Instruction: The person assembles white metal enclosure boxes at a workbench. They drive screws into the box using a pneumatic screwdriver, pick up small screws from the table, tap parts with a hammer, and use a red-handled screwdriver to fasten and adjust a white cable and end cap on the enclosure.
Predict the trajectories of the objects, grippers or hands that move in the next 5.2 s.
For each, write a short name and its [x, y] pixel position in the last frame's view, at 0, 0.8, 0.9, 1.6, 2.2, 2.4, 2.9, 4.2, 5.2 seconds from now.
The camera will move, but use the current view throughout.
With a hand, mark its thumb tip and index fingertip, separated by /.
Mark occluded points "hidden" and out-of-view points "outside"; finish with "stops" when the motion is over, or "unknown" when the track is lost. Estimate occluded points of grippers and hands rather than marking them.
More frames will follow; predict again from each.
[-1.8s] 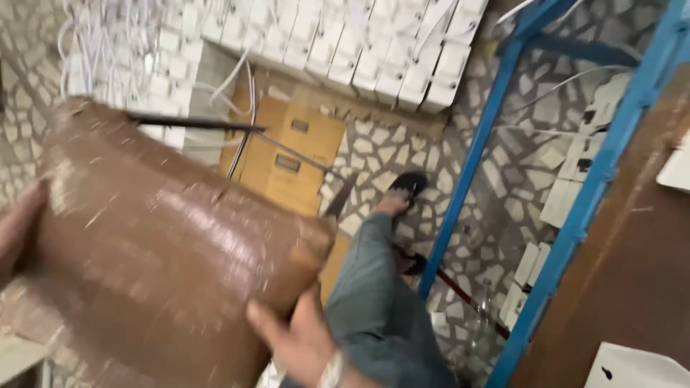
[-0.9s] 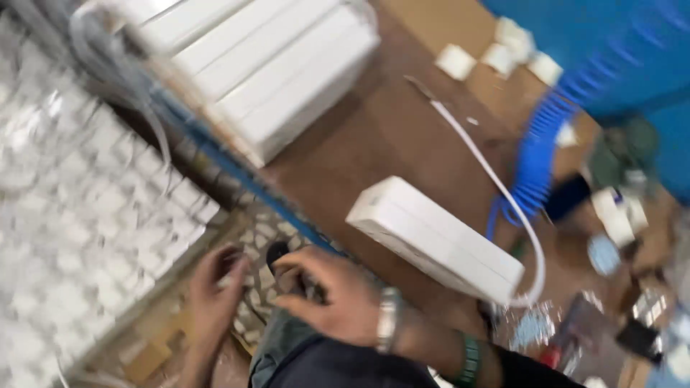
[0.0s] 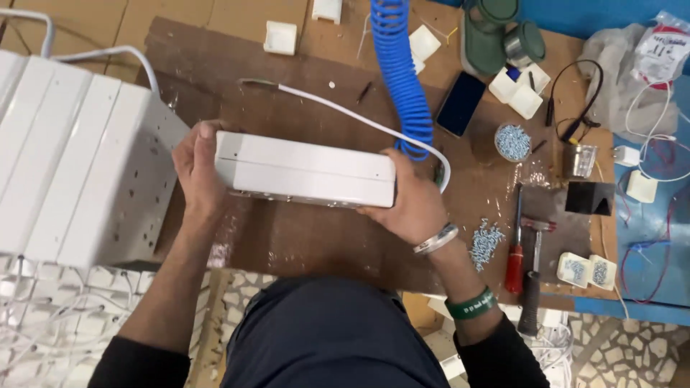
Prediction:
white metal enclosure box with cable: [305, 170] [291, 160] [290, 161] [291, 166] [291, 166] [291, 166] [291, 166] [300, 165] [298, 167]
silver pneumatic screwdriver with blue coiled hose: hidden [419, 217] [419, 220] [452, 236] [632, 279] [650, 270] [632, 269] [521, 176] [440, 124]
left hand: [207, 129]/[232, 135] [303, 194]/[286, 125] [301, 192]/[286, 126] [374, 248]/[371, 229] [448, 215]/[445, 214] [444, 215]/[442, 214] [445, 260]/[441, 249] [373, 206]/[375, 159] [373, 179]/[359, 121]
right hand: [363, 209]/[387, 150] [406, 223]/[431, 203] [407, 228]/[436, 205] [444, 226]/[446, 228] [621, 285]/[589, 259] [626, 281]/[609, 248] [645, 263]/[626, 240] [468, 164]/[471, 149] [382, 130]/[390, 108]

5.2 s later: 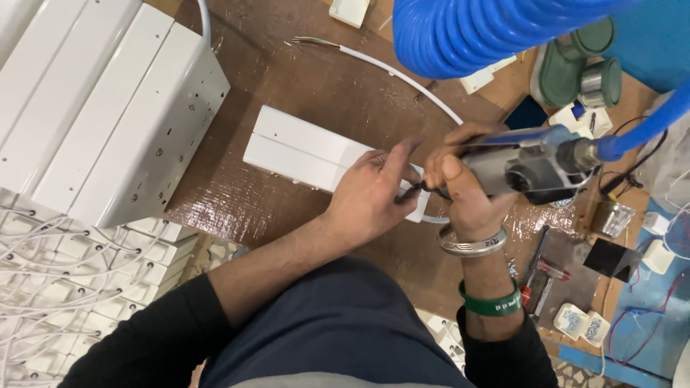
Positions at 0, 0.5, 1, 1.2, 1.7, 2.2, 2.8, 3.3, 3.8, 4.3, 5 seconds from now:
silver pneumatic screwdriver with blue coiled hose: [512, 169] [519, 172] [510, 167] [604, 254] outside outside [620, 343] [539, 257] [426, 201] [401, 136] [267, 67]
handful of small silver screws: [504, 281] [504, 281] [504, 281] [504, 281] [504, 281] [509, 282] hidden hidden [254, 207] stops
left hand: [412, 196]/[417, 136] [412, 196]/[421, 139] [417, 203]/[419, 151] [421, 218]/[435, 184] [485, 321]/[508, 284] [503, 297]/[502, 280] [426, 243]/[426, 240] [280, 198]/[268, 194] [237, 185]/[240, 179] [229, 197]/[224, 196] [208, 157]/[227, 144]
right hand: [447, 159]/[459, 136] [450, 164]/[459, 152] [452, 155]/[464, 138] [549, 224]/[559, 207] outside outside [634, 231]/[614, 232] [561, 228]/[529, 254] [425, 180]/[420, 166] [384, 114]/[379, 94] [239, 52]/[242, 23]

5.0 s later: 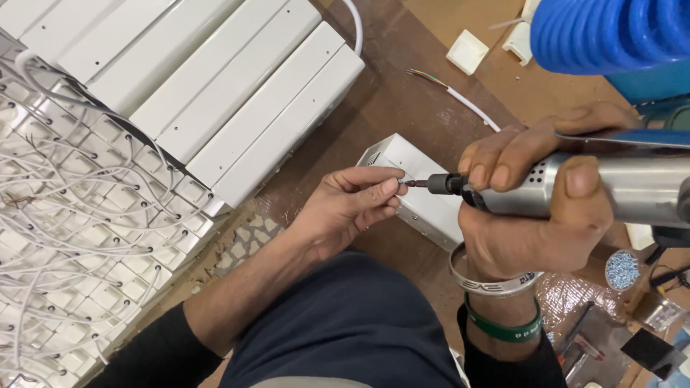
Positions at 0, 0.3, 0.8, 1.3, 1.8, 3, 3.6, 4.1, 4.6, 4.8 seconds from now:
white metal enclosure box with cable: [433, 196] [433, 196] [433, 196] [440, 204] [439, 211] [445, 209] [436, 207] [440, 211] [431, 182] [424, 178]
silver pneumatic screwdriver with blue coiled hose: [588, 188] [575, 181] [582, 172] [540, 149] [513, 154] [504, 159] [656, 293] [556, 382] [494, 303] [494, 302]
left hand: [387, 183]/[398, 175] [389, 189]/[400, 180] [401, 194]/[406, 183] [403, 179]/[399, 127] [402, 176]/[394, 138] [408, 177]/[394, 130] [417, 197]/[414, 148] [448, 233]/[470, 189] [465, 246]/[515, 208] [461, 233]/[513, 201]
right hand: [582, 175]/[558, 139] [581, 174]/[551, 135] [573, 159]/[548, 123] [493, 137]/[498, 107] [444, 138]/[459, 118] [431, 144]/[449, 127] [574, 269]/[607, 252] [537, 365]/[543, 370] [480, 308]/[507, 308] [480, 308]/[508, 305]

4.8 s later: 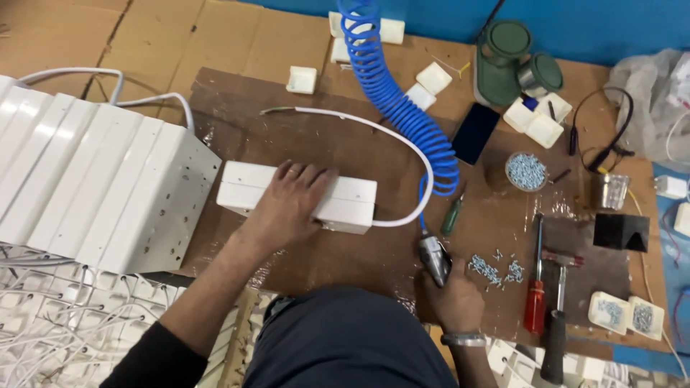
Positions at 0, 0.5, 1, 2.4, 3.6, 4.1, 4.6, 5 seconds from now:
white metal enclosure box with cable: [298, 196] [296, 195] [307, 223] [332, 228] [338, 182] [353, 187] stops
silver pneumatic screwdriver with blue coiled hose: [434, 260] [429, 261] hidden hidden hidden [430, 269] [435, 286] [435, 286]
left hand: [318, 221]/[330, 172] [319, 222]/[332, 174] [308, 246]/[331, 210] [285, 262]/[289, 232] [309, 293]/[311, 288] [267, 317]/[271, 313] [294, 325]/[290, 315] [316, 289]/[314, 282]
right hand: [423, 272]/[451, 255] [422, 275]/[450, 261] [398, 215]/[369, 234] [378, 222]/[363, 231] [345, 229]/[375, 180] [434, 263]/[443, 254] [463, 252]/[468, 246] [522, 146]/[526, 136]

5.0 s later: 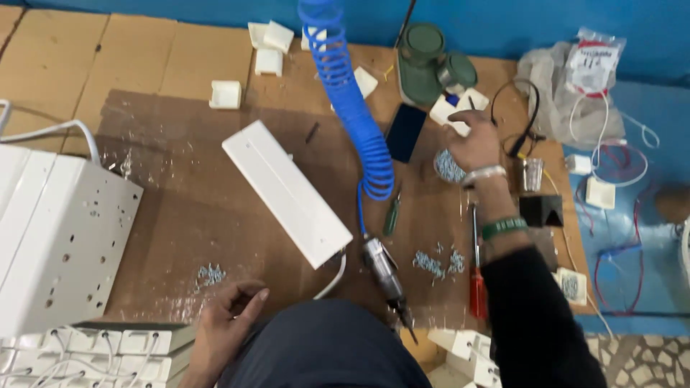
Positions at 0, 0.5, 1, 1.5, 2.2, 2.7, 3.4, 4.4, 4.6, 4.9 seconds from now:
small square white end cap: [443, 110] [442, 107] [351, 271] [337, 235] [325, 234] [338, 244] [382, 245] [399, 245] [398, 246] [394, 249]
left hand: [262, 296]/[261, 289] [230, 241]/[226, 236] [356, 278]/[356, 256] [333, 243]/[337, 221] [320, 238]/[332, 220] [337, 246]/[352, 227] [370, 243]/[379, 233] [387, 244]/[386, 235] [386, 244]/[383, 235] [383, 249]/[381, 238]
right hand: [451, 129]/[453, 119] [433, 120]/[438, 108] [399, 251]/[402, 239] [420, 252]/[415, 243] [414, 238]/[420, 232] [365, 231]/[369, 218] [438, 246]/[439, 237] [414, 267]/[419, 259] [402, 272]/[406, 263] [412, 267]/[418, 246]

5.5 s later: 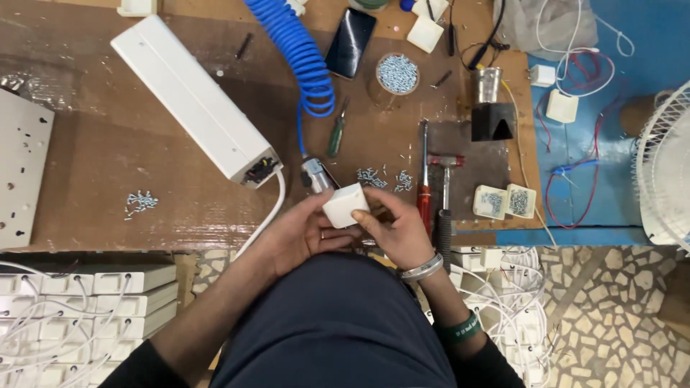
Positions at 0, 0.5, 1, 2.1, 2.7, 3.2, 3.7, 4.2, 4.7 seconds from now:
small square white end cap: [346, 206] [349, 224] [341, 222] [290, 238] [273, 219] [291, 211] [294, 193] [285, 182] [284, 182]
red-handled screwdriver: [424, 185] [426, 186] [438, 230] [431, 218] [330, 282] [350, 269] [356, 244] [347, 233] [346, 228]
left hand: [322, 192]/[346, 201] [331, 222]/[344, 223] [321, 219]/[337, 220] [267, 241]/[286, 237] [257, 222]/[271, 218] [283, 218]/[281, 212] [286, 201]/[287, 200] [278, 192]/[279, 192] [277, 190]/[280, 190]
right hand: [359, 216]/[360, 191] [416, 205]/[430, 194] [446, 236]/[437, 233] [431, 229]/[432, 227] [350, 306]/[353, 288] [362, 287]/[365, 270] [370, 263]/[375, 244] [359, 252]/[363, 234] [358, 249]/[365, 230]

